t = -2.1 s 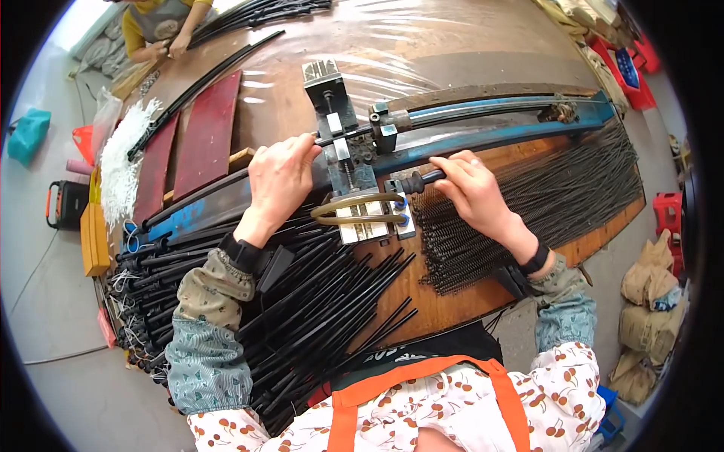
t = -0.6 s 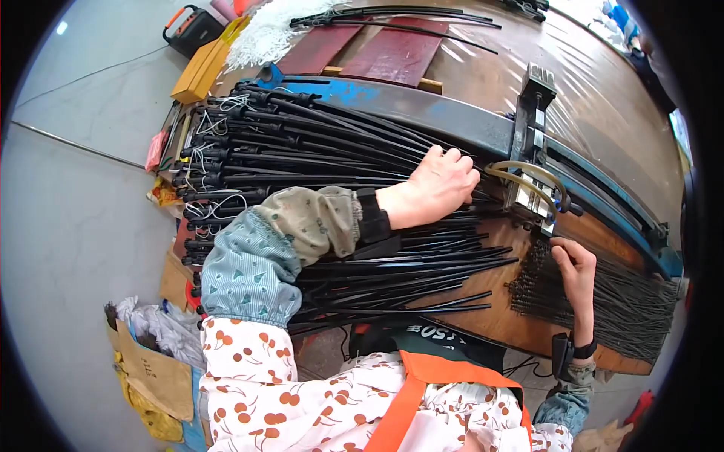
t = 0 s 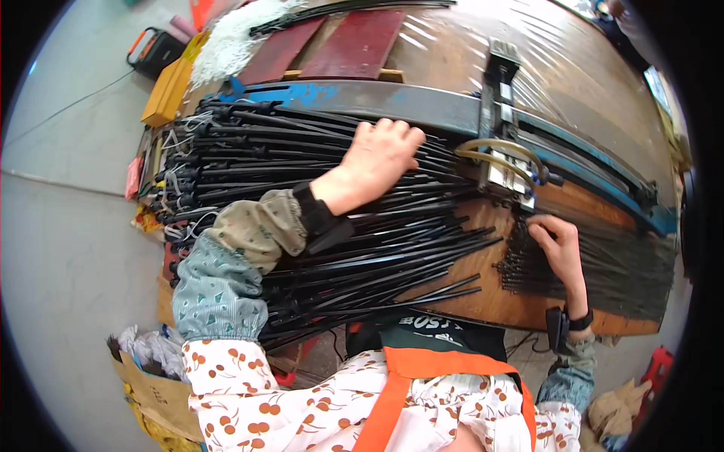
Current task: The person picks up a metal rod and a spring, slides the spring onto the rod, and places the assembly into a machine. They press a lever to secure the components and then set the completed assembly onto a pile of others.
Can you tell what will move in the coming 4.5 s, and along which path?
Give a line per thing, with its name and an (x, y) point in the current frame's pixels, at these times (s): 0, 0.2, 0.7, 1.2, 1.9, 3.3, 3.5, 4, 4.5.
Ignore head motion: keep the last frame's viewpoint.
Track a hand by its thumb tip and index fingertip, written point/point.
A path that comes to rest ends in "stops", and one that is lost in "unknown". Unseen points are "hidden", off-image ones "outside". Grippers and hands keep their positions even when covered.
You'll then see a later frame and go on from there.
black metal rod: hidden (317, 156) (358, 222) (436, 217) (517, 221) (598, 177) (590, 169) (575, 152) (507, 87)
long coil spring: hidden hidden (587, 260) (599, 266) (624, 285) (641, 274) (639, 269) (639, 254) (640, 241)
left hand: (412, 163)/(408, 145) (405, 165)/(400, 152) (484, 245)/(474, 231) (474, 239)/(496, 220) (517, 246)/(536, 233) (583, 196)/(603, 192) (576, 193)/(597, 192) (561, 180)/(592, 175) (518, 136)/(566, 142)
right hand: (533, 226)/(531, 221) (532, 221)/(528, 221) (516, 250)/(516, 235) (512, 253)/(516, 242) (546, 265)/(559, 244) (636, 241)/(643, 237) (648, 252)/(650, 254) (619, 227)/(633, 218) (603, 211)/(613, 192)

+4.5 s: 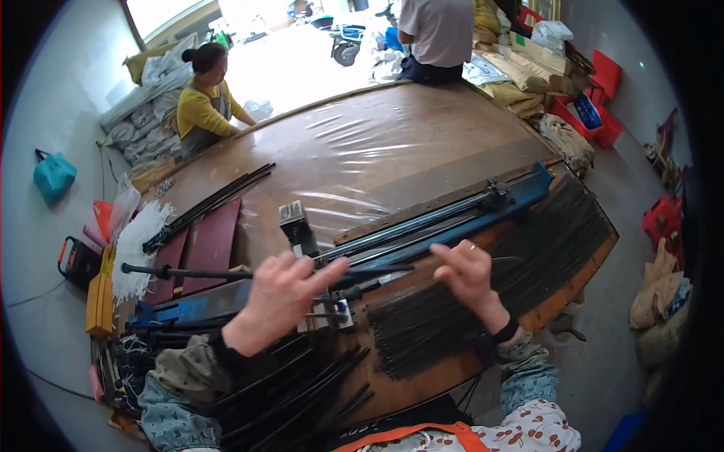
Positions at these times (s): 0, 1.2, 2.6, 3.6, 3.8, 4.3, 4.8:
black metal rod: (260, 275) (155, 308) (223, 282) (213, 263) (204, 246) (204, 246) hidden
black metal rod: hidden hidden hidden hidden hidden (231, 357) (266, 360)
long coil spring: (481, 258) (256, 194) (372, 234) hidden hidden hidden hidden
left hand: (313, 281)/(348, 259) (171, 296)/(166, 286) (282, 266)/(277, 269) (238, 258)/(234, 249) (273, 336)/(264, 328) (303, 340)/(291, 337) (350, 354)/(336, 351)
right hand: (429, 269)/(429, 248) (295, 250)/(298, 248) (400, 272)/(391, 258) (390, 330)/(392, 318) (386, 324)/(387, 320) (387, 326)/(394, 324) (379, 347)/(386, 336)

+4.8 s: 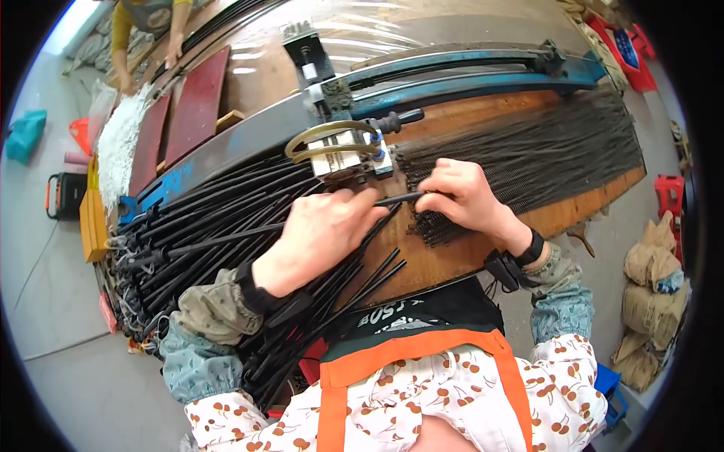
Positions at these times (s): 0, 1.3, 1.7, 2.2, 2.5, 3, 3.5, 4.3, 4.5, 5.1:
black metal rod: (271, 227) (327, 115) (265, 131) (256, 161) (248, 158) (156, 142) (157, 184) (164, 208) (227, 136) (235, 135)
long coil spring: (526, 164) (582, 143) (555, 130) (532, 122) (512, 123) outside outside (329, 45) (441, 55) (448, 58)
left hand: (383, 212)/(364, 208) (451, 117)/(481, 96) (387, 116)/(419, 91) (321, 143)/(366, 99) (313, 137)/(343, 108) (135, 129)/(125, 94) (143, 170)/(134, 144) (180, 164)/(177, 146) (248, 123)/(250, 102) (299, 99)/(290, 100)
right hand: (417, 205)/(426, 191) (580, 116)/(584, 110) (511, 124)/(512, 118) (456, 116)/(456, 93) (441, 115)/(435, 93) (346, 62)/(344, 60) (295, 85)/(298, 79) (435, 48)/(433, 45) (505, 48)/(505, 46) (520, 55)/(522, 54)

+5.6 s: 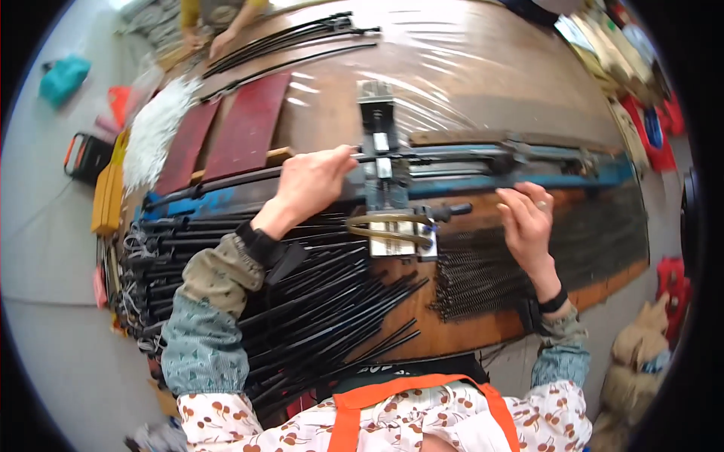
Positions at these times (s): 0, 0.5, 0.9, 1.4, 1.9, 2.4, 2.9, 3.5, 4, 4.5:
black metal rod: (266, 174) (271, 181) (238, 135) (241, 81) stops
black metal rod: hidden hidden hidden hidden (249, 263) (294, 289) (340, 288) (368, 274) (384, 226) (466, 194)
long coil spring: hidden hidden hidden hidden (540, 242) (546, 260) (565, 253) (582, 259) (584, 247) (596, 243)
black machine lever: (458, 210) (463, 226) (463, 215) stops
left hand: (355, 163)/(340, 165) (356, 169)/(340, 172) (303, 150)/(297, 144) (355, 243)/(347, 239) (354, 253)/(343, 246) (372, 296)/(371, 284) (390, 292)/(411, 266) (405, 279)/(437, 256) (438, 224)/(464, 211) (492, 221)/(522, 203)
right hand: (504, 206)/(502, 191) (465, 229)/(465, 216) (450, 285)/(455, 254) (459, 256)/(461, 251) (463, 241)/(464, 243) (445, 284)/(447, 272) (474, 270)/(468, 261) (504, 279)/(501, 259) (531, 242)/(546, 218) (592, 222)/(599, 216)

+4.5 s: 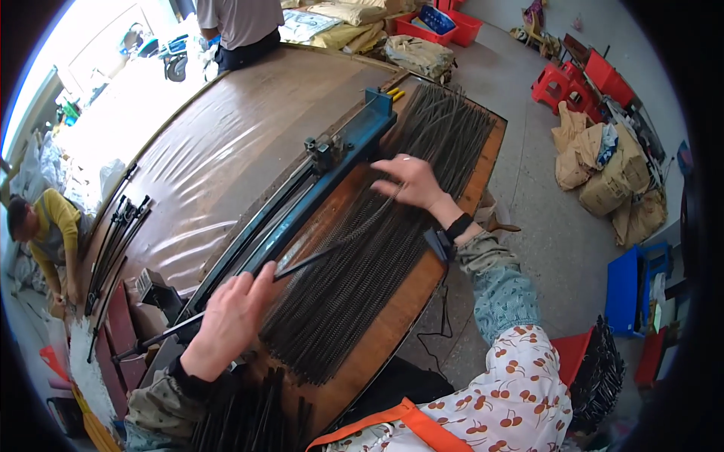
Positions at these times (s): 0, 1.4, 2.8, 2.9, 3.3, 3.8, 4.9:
black metal rod: (215, 311) (116, 398) (119, 433) (122, 431) (141, 375) (146, 379) (153, 365)
long coil spring: (398, 192) (248, 246) (127, 289) (169, 295) (262, 219) (264, 217) (212, 282)
left hand: (259, 301)/(264, 268) (132, 375)/(120, 352) (125, 417)/(114, 405) (130, 414)/(119, 403) (174, 336)/(167, 336) (177, 336)/(173, 333) (169, 336)/(167, 342)
right hand: (375, 183)/(376, 172) (248, 270)/(234, 255) (175, 317)/(176, 312) (200, 274)/(199, 273) (297, 176)/(296, 174) (297, 180)/(296, 177) (262, 298)/(257, 290)

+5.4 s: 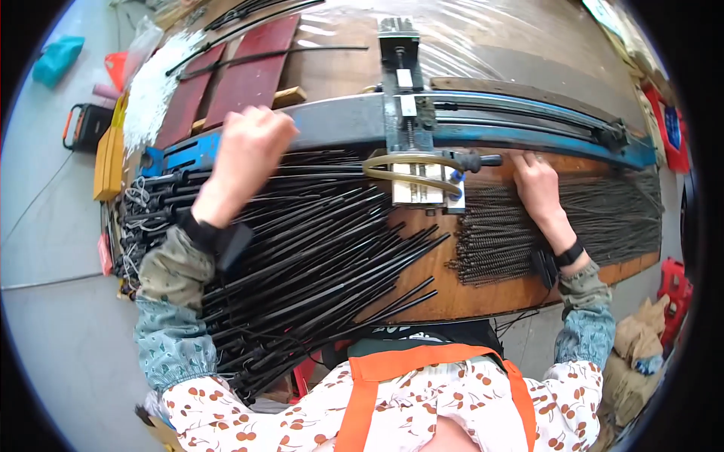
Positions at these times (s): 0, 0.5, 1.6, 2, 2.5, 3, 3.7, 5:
black metal rod: hidden (244, 188) (385, 224) (446, 112) (432, 92) (326, 136) (295, 160) (156, 170)
long coil spring: hidden hidden (585, 228) (598, 194) (608, 204) (588, 181) (565, 197) (372, 55)
left hand: (289, 133)/(286, 128) (324, 182)/(316, 169) (434, 224)/(456, 206) (487, 146)/(515, 130) (451, 124)/(496, 111) (372, 144)/(412, 117) (325, 156)/(375, 120) (188, 145)/(182, 126)
right hand: (521, 170)/(513, 154) (491, 212)/(491, 198) (505, 219)/(522, 188) (586, 181)/(598, 169) (562, 187)/(586, 163) (557, 163)/(550, 147) (514, 187)/(522, 160) (459, 84)/(460, 81)

